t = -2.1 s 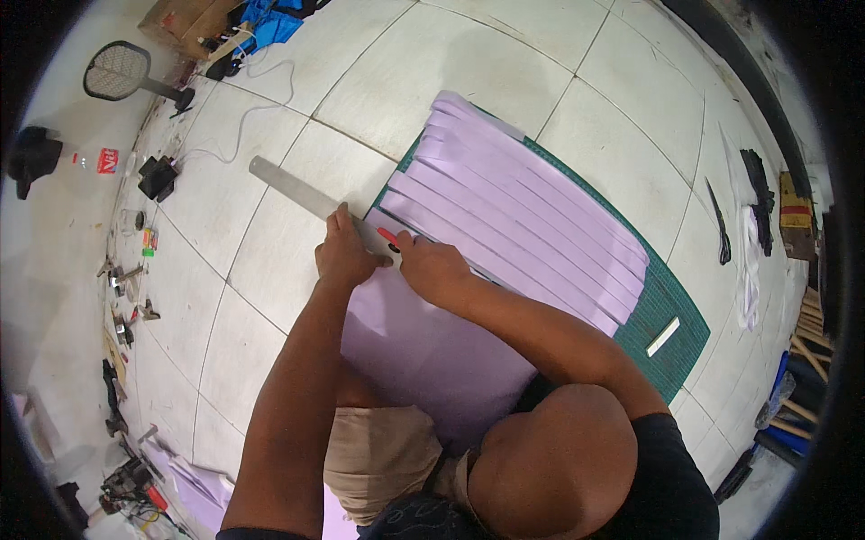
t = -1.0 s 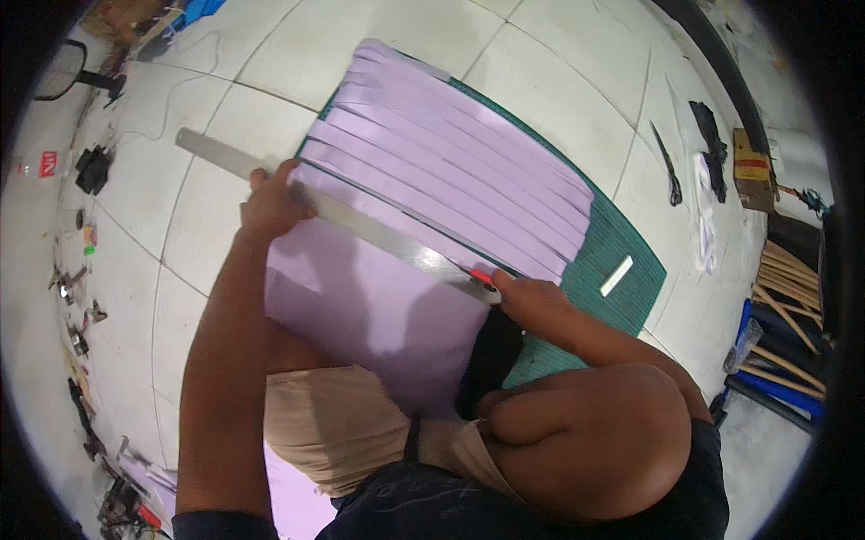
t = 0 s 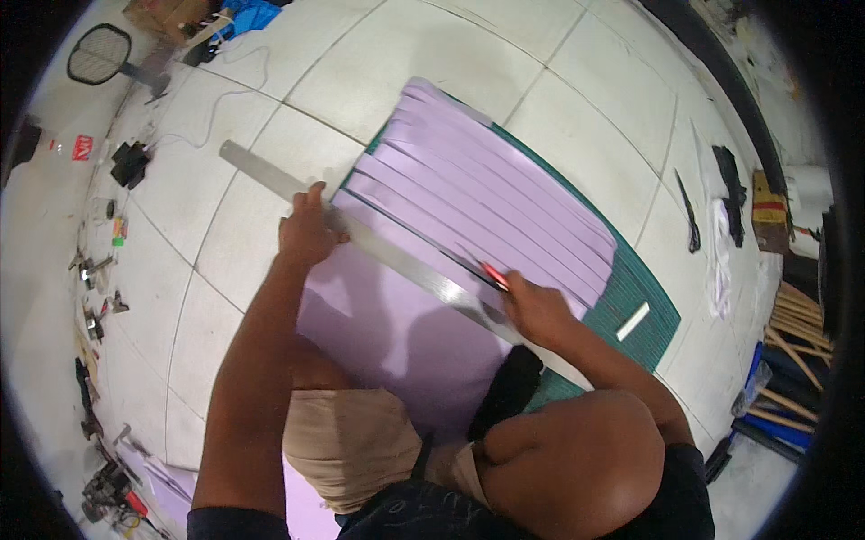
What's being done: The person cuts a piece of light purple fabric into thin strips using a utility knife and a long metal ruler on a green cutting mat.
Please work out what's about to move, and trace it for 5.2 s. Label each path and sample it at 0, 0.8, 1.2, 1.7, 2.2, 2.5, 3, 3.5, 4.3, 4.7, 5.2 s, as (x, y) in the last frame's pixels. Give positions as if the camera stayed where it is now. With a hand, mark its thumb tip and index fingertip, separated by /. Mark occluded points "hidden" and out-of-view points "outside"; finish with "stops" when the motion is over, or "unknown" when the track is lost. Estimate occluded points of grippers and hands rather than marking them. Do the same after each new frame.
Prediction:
red utility knife: (495, 275) (357, 220) (415, 256) (568, 358) (605, 368) (516, 288) (358, 222) (369, 231) (586, 368) (593, 331) (357, 224)
long metal ruler: (404, 265) (360, 235) (403, 260) (419, 276) (421, 276) (409, 262) (361, 239) (374, 251) (427, 278) (414, 269) (356, 240)
left hand: (343, 240)/(320, 186) (344, 241)/(339, 190) (344, 233)/(342, 189) (334, 234)/(334, 188) (337, 235)/(337, 188) (341, 234)/(332, 187) (346, 242)/(326, 186) (344, 241)/(341, 196) (331, 233)/(332, 185) (341, 236)/(329, 184) (346, 242)/(321, 188)
right hand: (508, 302)/(513, 286) (374, 238)/(377, 228) (436, 273)/(431, 258) (580, 374)/(581, 363) (613, 379)/(615, 367) (524, 314)/(529, 296) (374, 244)/(380, 234) (392, 249)/(393, 240) (600, 383)/(598, 373) (598, 350)/(601, 337) (375, 247)/(380, 235)

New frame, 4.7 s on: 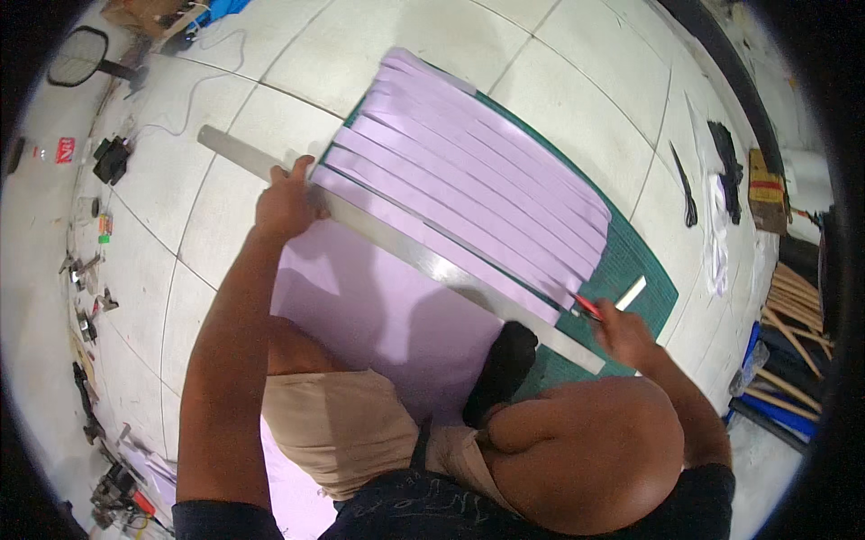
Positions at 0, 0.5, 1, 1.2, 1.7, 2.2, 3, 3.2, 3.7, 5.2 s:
red utility knife: (588, 306) (337, 200) (338, 195) (358, 208) (533, 315) (611, 319) (337, 202) (337, 199) (333, 197) (524, 309)
long metal ruler: (399, 244) (338, 217) (345, 215) (365, 228) (404, 249) (404, 245) (343, 219) (342, 220) (338, 216) (406, 257)
left hand: (322, 214)/(308, 161) (327, 219)/(299, 165) (326, 217)/(323, 171) (324, 217)/(321, 172) (316, 211)/(314, 165) (323, 213)/(309, 164) (318, 217)/(317, 173) (318, 218)/(318, 171) (316, 218)/(316, 170) (318, 183)/(298, 174)
right hand: (593, 326)/(596, 313) (357, 223)/(362, 211) (357, 214)/(362, 205) (383, 227)/(382, 217) (551, 332)/(548, 321) (612, 341)/(616, 327) (361, 223)/(362, 210) (362, 221)/(361, 208) (362, 222)/(359, 209) (521, 323)/(529, 314)

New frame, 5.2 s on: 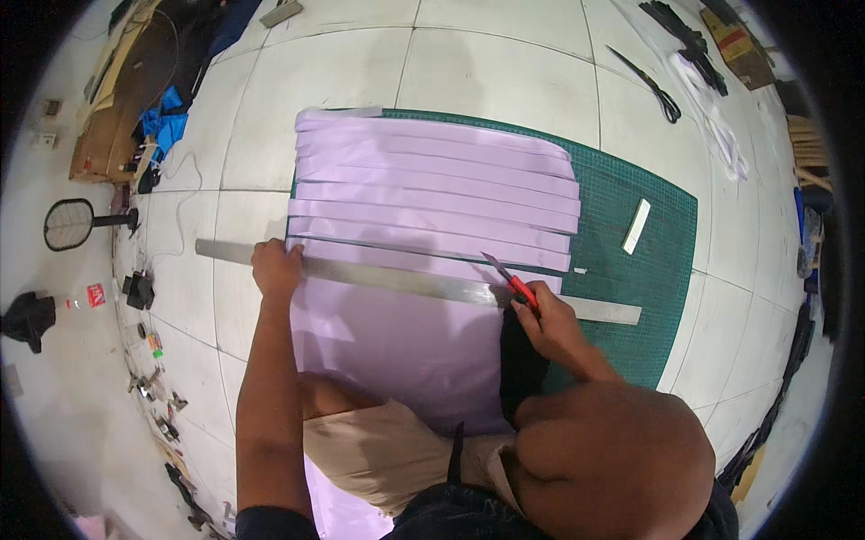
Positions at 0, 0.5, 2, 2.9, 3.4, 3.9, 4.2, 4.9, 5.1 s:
red utility knife: (520, 289) (451, 290) (371, 270) (334, 260) (478, 283) (603, 307) (612, 270) (542, 261) (548, 262)
long metal ruler: (406, 281) (395, 283) (376, 275) (358, 274) (385, 274) (409, 281) (414, 283) (425, 284) (425, 284)
left hand: (301, 249)/(283, 248) (294, 245)/(283, 255) (304, 243)/(292, 247) (305, 238)/(296, 244) (295, 236)/(288, 242) (284, 238)/(278, 243) (280, 239)/(273, 244) (273, 239)/(269, 248) (270, 230)/(267, 239)
right hand: (521, 305)/(529, 292) (468, 305)/(471, 288) (395, 281)/(391, 265) (359, 270)/(359, 264) (507, 295)/(498, 281) (630, 320)/(627, 307) (608, 302)/(622, 289) (529, 286)/(548, 276) (534, 285)/(552, 274)

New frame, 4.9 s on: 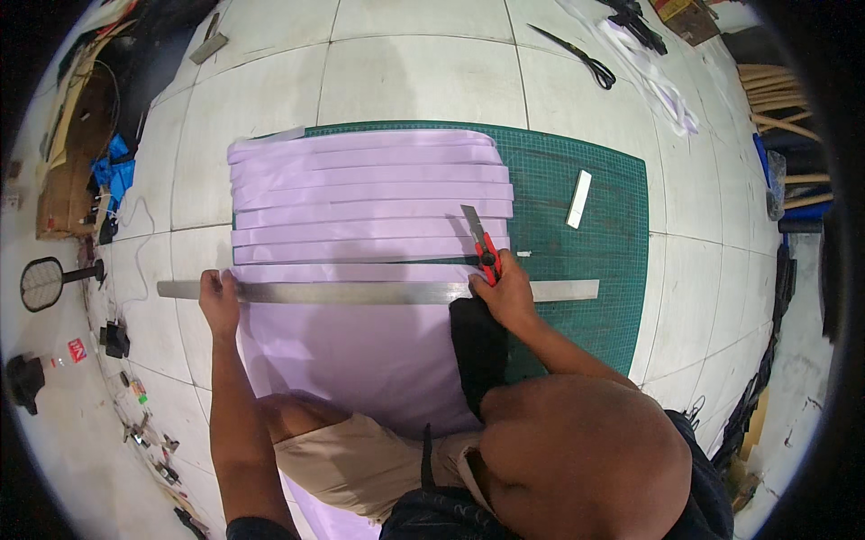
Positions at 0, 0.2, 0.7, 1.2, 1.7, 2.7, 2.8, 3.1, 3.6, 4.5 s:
red utility knife: (485, 250) (491, 249) (514, 245) (540, 264) (544, 264) (553, 274) (553, 275) (556, 274) (551, 279) (551, 293)
long metal ruler: (372, 292) (372, 292) (369, 292) (354, 291) (346, 286) (358, 296) (358, 296) (359, 292) (367, 299) (365, 310)
left hand: (225, 271)/(223, 280) (219, 263)/(218, 272) (247, 271)/(244, 277) (246, 288)/(230, 287) (232, 275)/(221, 293) (312, 309)/(259, 294) (312, 309)/(258, 294) (313, 307)/(260, 291) (307, 311)/(254, 295) (296, 312)/(252, 308)
right hand: (475, 276)/(493, 264) (480, 274)/(498, 261) (503, 270)/(522, 258) (521, 293)/(544, 265) (537, 303)/(553, 271) (542, 307)/(559, 284) (542, 308)/(559, 285) (538, 308)/(558, 285) (535, 312)/(558, 291) (537, 317)/(554, 291)

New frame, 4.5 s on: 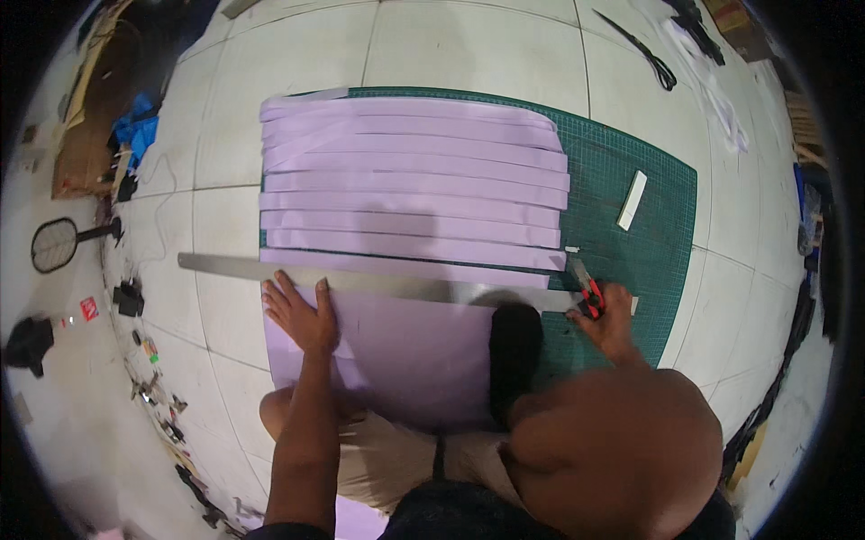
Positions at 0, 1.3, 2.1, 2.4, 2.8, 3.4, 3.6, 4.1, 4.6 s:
red utility knife: (591, 294) (593, 292) (597, 297) (588, 291) (593, 289) (649, 168) (662, 179) (580, 217) (570, 215)
small white rectangular spacer: (631, 200) (631, 200) (631, 200) (631, 200) (631, 200) (630, 204) (630, 213) (551, 261) (547, 255)
right hand: (574, 317)/(594, 292) (580, 318)/(596, 290) (577, 313)/(596, 289) (569, 313)/(590, 290) (572, 316)/(592, 292) (631, 180)/(642, 177) (636, 193)/(643, 189) (557, 243)/(567, 223) (549, 238)/(560, 215)

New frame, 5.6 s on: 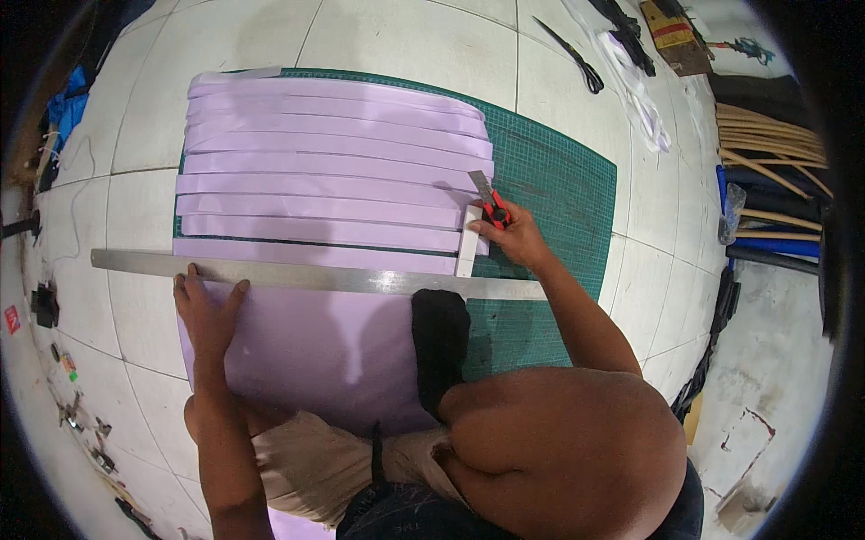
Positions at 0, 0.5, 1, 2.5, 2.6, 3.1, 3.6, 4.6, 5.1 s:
red utility knife: (493, 205) (383, 110) (204, 157) (524, 177) (523, 187) (488, 195) (484, 198) (538, 184) (388, 157)
long metal ruler: (322, 278) (278, 275) (248, 271) (304, 265) (308, 263) (319, 266) (319, 267) (317, 275) (312, 276)
small white rectangular spacer: (468, 242) (328, 187) (182, 227) (478, 230) (486, 239) (472, 245) (472, 245) (506, 229) (530, 206)
left hand: (237, 286)/(189, 265) (213, 278)/(173, 267) (219, 280)/(173, 263) (215, 276)/(167, 256) (211, 272)/(165, 252) (207, 275)/(163, 252) (205, 276)/(160, 254) (201, 283)/(156, 259) (212, 283)/(164, 261)
right hand: (471, 227)/(480, 210) (358, 150)/(371, 136) (198, 193)/(211, 175) (498, 198)/(504, 190) (501, 208)/(507, 202) (470, 216)/(474, 199) (466, 218)/(469, 203) (512, 195)/(513, 194) (389, 189)/(399, 171)

